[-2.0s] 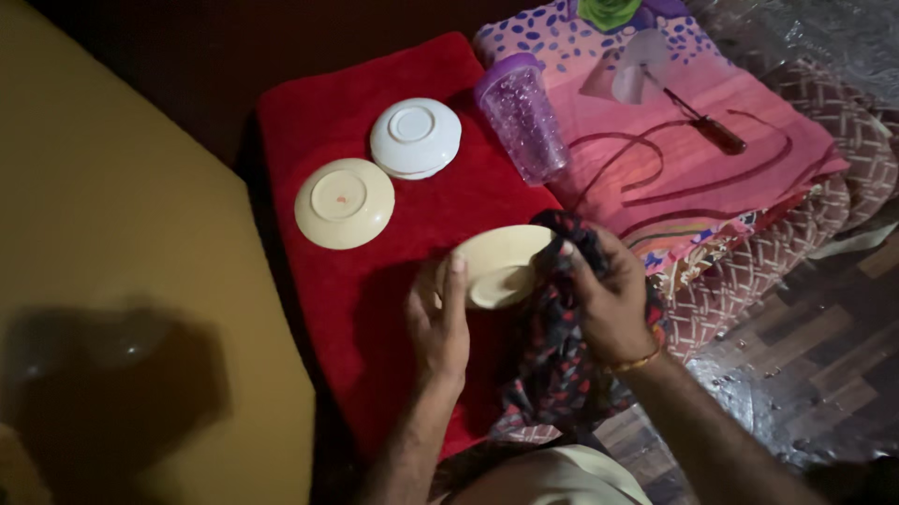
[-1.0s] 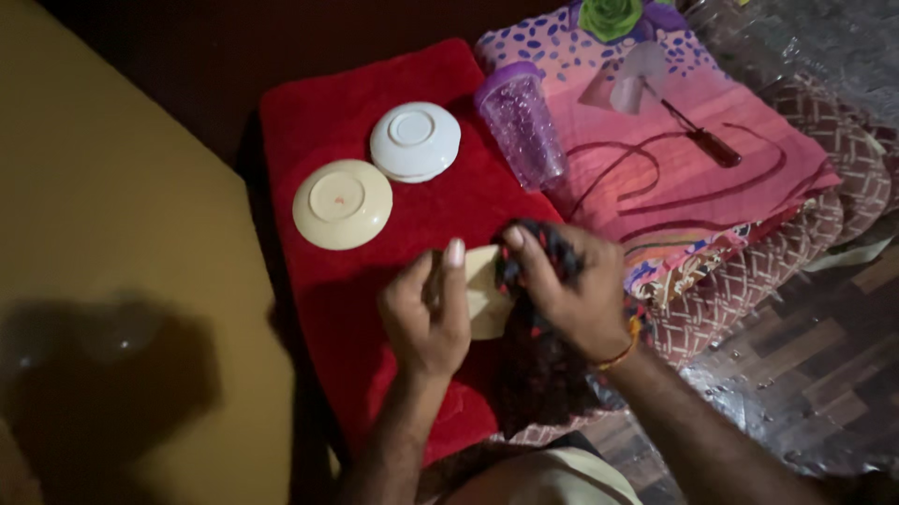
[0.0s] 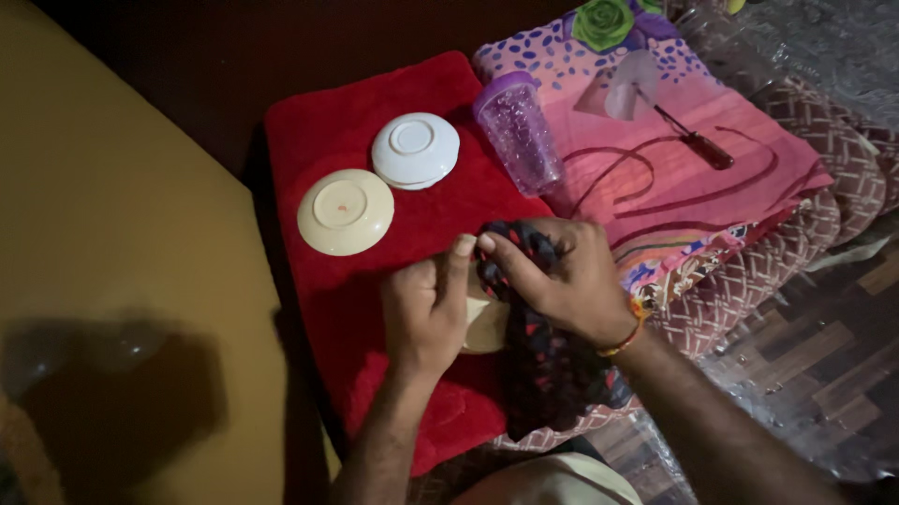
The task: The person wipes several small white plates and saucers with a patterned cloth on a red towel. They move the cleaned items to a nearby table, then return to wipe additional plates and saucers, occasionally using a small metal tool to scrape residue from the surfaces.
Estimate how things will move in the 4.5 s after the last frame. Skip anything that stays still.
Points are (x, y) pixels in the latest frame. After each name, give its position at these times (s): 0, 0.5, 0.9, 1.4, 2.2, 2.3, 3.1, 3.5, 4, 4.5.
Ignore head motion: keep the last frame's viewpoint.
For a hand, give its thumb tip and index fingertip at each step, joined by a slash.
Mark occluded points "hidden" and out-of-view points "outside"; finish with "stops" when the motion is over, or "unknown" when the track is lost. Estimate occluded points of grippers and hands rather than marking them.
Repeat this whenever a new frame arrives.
cream saucer: (483, 311) (486, 275) (485, 318) (489, 269) (475, 252) (474, 246) (453, 260) (406, 232) (399, 301) (503, 343)
dark cloth with red pattern: (548, 334) (551, 332) (555, 334) (557, 337) (554, 332) (555, 327) (517, 331) (524, 363) (481, 341) (481, 341)
left hand: (469, 236)/(463, 280) (405, 267)/(453, 259) (471, 244)/(481, 269) (407, 270)/(436, 251) (389, 239)/(417, 226) (395, 236)/(415, 216) (382, 258)/(416, 242) (293, 250)/(347, 195) (295, 264)/(351, 305) (399, 234)/(479, 272)
right hand: (492, 242)/(513, 263) (559, 218)/(543, 247) (493, 244)/(496, 242) (559, 238)/(539, 265) (539, 241)/(520, 249) (525, 271)/(539, 240) (470, 223)/(456, 195) (483, 278)/(467, 285) (481, 365)/(475, 302) (573, 354)/(577, 337)

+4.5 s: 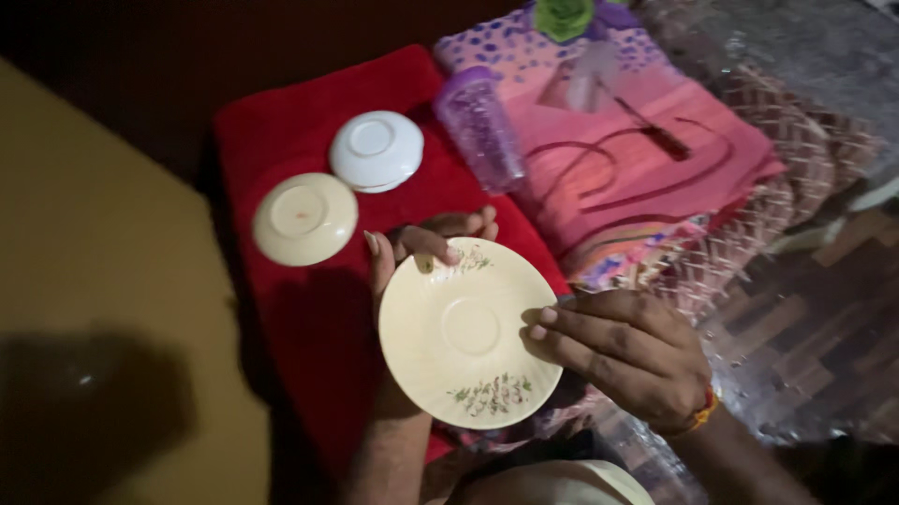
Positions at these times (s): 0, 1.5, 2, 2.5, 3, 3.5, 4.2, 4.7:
cream saucer: (471, 332) outside outside outside outside outside outside outside
left hand: (364, 228)/(446, 262) outside outside outside outside outside outside outside
right hand: (541, 340)/(542, 323) outside outside outside outside outside outside outside

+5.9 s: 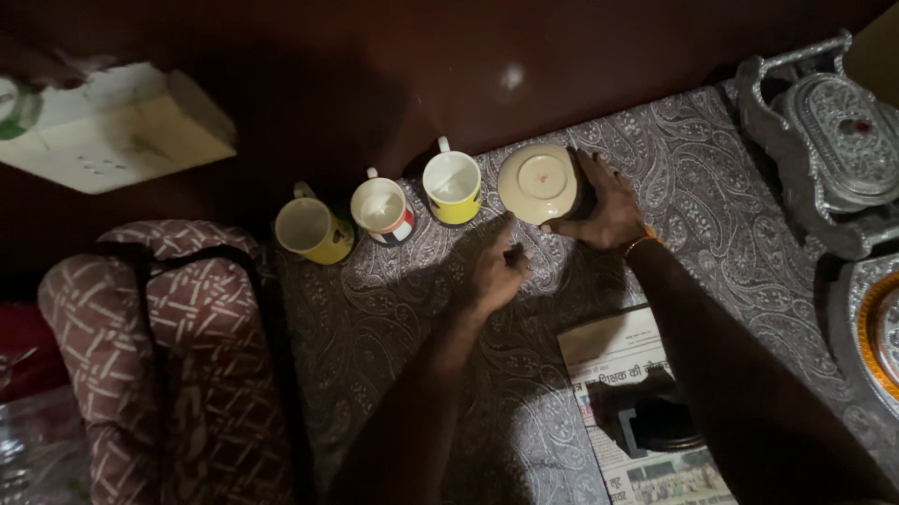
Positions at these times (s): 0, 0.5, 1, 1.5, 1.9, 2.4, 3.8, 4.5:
left hand: (531, 257)/(510, 217) (514, 313)/(506, 274) (396, 502)/(414, 482) outside outside outside outside (547, 352)/(545, 292)
right hand: (550, 232)/(586, 150) (550, 272)/(618, 199) outside outside outside outside outside (547, 331)/(557, 302)

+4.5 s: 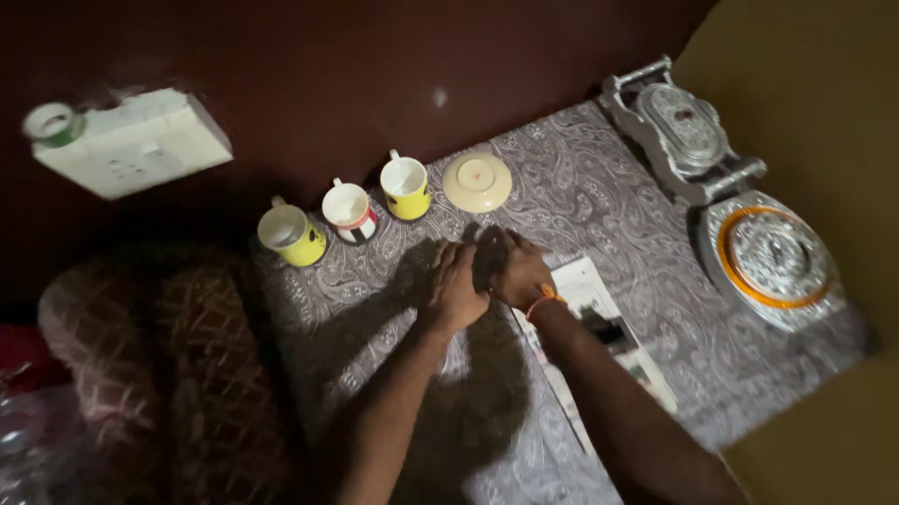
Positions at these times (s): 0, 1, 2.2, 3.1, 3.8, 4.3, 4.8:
left hand: (484, 290)/(473, 244) (489, 255)/(461, 206) (443, 336)/(426, 282) outside unknown
right hand: (483, 281)/(485, 254) (488, 247)/(492, 195) (446, 323)/(455, 254) outside unknown

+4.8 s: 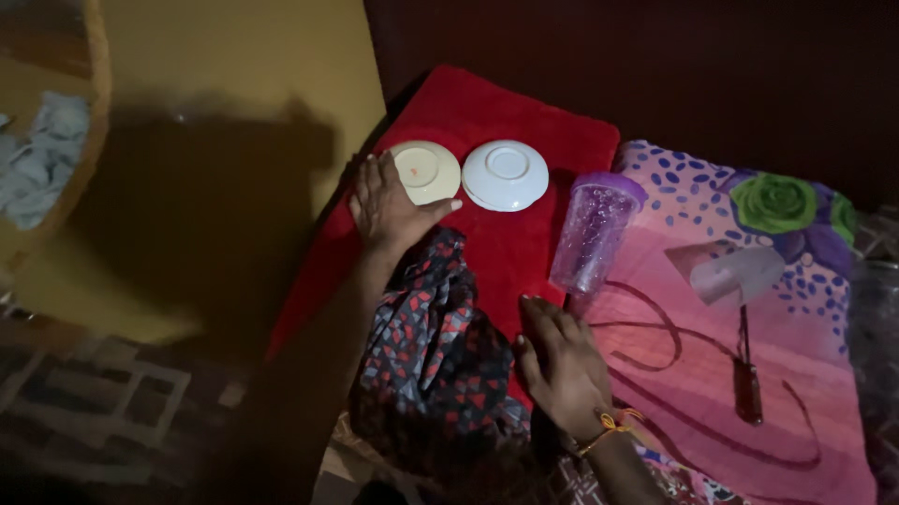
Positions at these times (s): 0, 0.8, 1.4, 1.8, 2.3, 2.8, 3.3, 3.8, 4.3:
cream saucer: (420, 174) (434, 252) (422, 278) (418, 280) (417, 274) (416, 269) (415, 264) (410, 263) (405, 262)
dark cloth with red pattern: (428, 351) (428, 351) (469, 388) (452, 379) (429, 326) (433, 325) (437, 356) (415, 320) (441, 328)
left hand: (454, 205)/(381, 148) (380, 255)/(380, 209) (378, 225)/(384, 247) (378, 223)/(369, 252) (357, 222)/(383, 244) (341, 216)/(374, 228) (334, 205)/(377, 237) (312, 221)/(373, 226) (337, 226)/(370, 229)
right hand: (524, 339)/(528, 295) (384, 348)/(426, 266) (468, 345)/(512, 299) (433, 323)/(450, 287) (373, 280)/(376, 229) (377, 278)/(408, 218) (390, 357)/(395, 289) (348, 284)/(347, 225) (394, 287)/(414, 268)

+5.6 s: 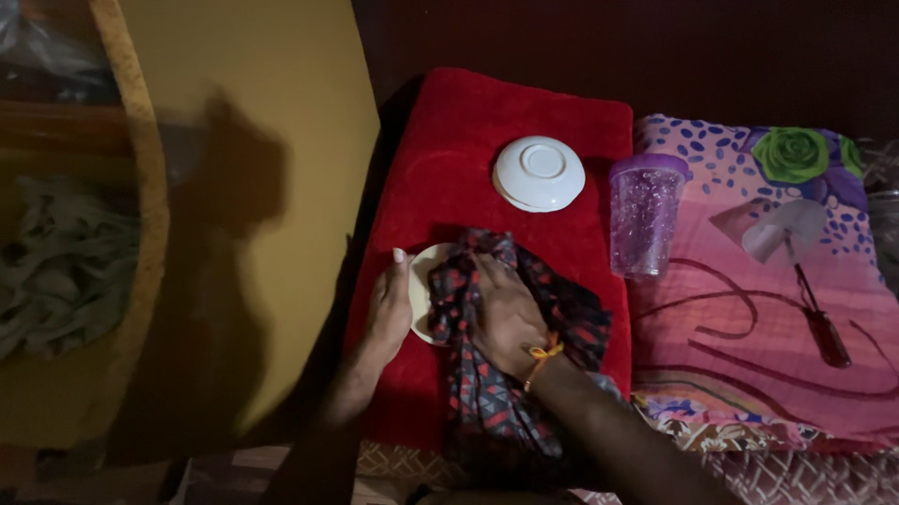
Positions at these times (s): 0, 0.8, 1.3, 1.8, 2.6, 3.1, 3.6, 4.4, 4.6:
cream saucer: (447, 292) (463, 291) (484, 298) (496, 301) (499, 287) (503, 299) (513, 300) (513, 276) (503, 252)
dark cloth with red pattern: (508, 351) (527, 356) (529, 345) (538, 351) (538, 342) (545, 337) (555, 348) (551, 335) (546, 328)
left hand: (394, 255)/(414, 257) (417, 255)/(439, 259) (455, 234)/(449, 277) (495, 250)/(477, 271) (471, 224)/(471, 270) (512, 234)/(491, 267) (501, 242)/(495, 270) (480, 209)/(483, 264) (438, 232)/(481, 248)
right hand: (470, 321)/(468, 263) (520, 275)/(507, 249) (541, 277)/(527, 275) (537, 278)/(536, 273) (554, 263)/(544, 265) (553, 260)/(550, 271) (567, 271)/(558, 264) (584, 254)/(579, 246) (562, 288)/(583, 270)

